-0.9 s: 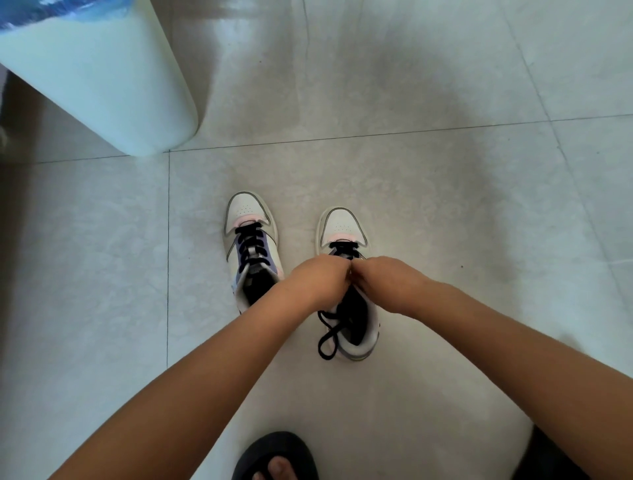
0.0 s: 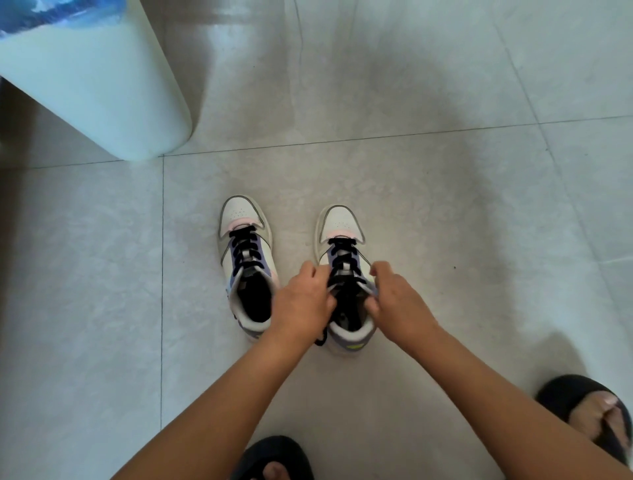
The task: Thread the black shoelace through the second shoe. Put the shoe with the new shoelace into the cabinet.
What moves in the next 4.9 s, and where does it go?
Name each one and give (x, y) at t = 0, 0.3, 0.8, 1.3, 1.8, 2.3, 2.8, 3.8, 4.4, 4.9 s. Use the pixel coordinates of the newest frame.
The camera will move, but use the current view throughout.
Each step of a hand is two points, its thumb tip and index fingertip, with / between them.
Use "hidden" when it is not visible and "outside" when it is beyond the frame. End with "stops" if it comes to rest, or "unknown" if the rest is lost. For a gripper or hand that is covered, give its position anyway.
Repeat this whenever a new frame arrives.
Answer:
white sneaker (left foot): (248, 265) (248, 265) (246, 272) (270, 274) (268, 261) (268, 261) (280, 269) (379, 239) hidden hidden
white sneaker (right foot): (345, 277) (345, 277) (325, 262) (320, 246) (324, 242) (324, 242) (324, 249) hidden hidden hidden
black shoelace: (344, 274) (342, 265) (335, 250) (323, 241) (326, 237) (327, 236) (324, 234) outside hidden hidden
left hand: (329, 282)/(326, 262) (334, 306)/(328, 274) (244, 308)/(231, 268) (259, 306)/(254, 283) (324, 282)/(309, 268) (347, 287)/(347, 284) (270, 302)/(255, 271) unknown
right hand: (367, 295)/(367, 277) (369, 286)/(367, 278) (337, 331)/(321, 295) (314, 303)/(313, 291) (343, 275)/(336, 274) (356, 277)/(344, 269) (339, 324)/(307, 292) unknown

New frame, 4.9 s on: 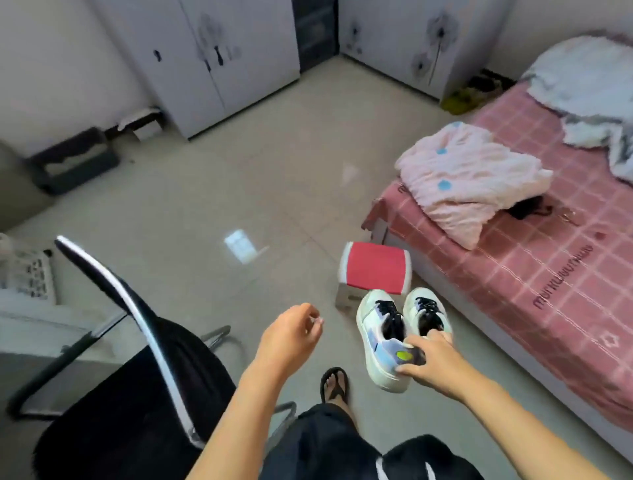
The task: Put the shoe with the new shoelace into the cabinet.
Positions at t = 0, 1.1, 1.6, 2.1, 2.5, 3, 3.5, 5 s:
white sneaker (left foot): (384, 338) (261, 115) (269, 58) (309, 17) outside outside outside (336, 70)
white sneaker (right foot): (427, 321) (279, 94) (286, 41) (324, 1) outside outside outside (340, 62)
black shoelace: (428, 314) (279, 90) (286, 38) outside outside outside outside (338, 61)
translucent plastic cabinet door: hidden (315, 56) (315, 56) (315, 56) (315, 56) (315, 56) (315, 56) (322, 37)
left hand: (318, 309)/(316, 308) (207, 94)/(212, 102) (224, 38)/(227, 44) outside outside outside outside (318, 43)/(317, 43)
right hand: (393, 366)/(402, 354) (265, 116)/(271, 115) (270, 55)/(277, 54) (308, 13)/(313, 15) outside outside outside (344, 68)/(342, 70)

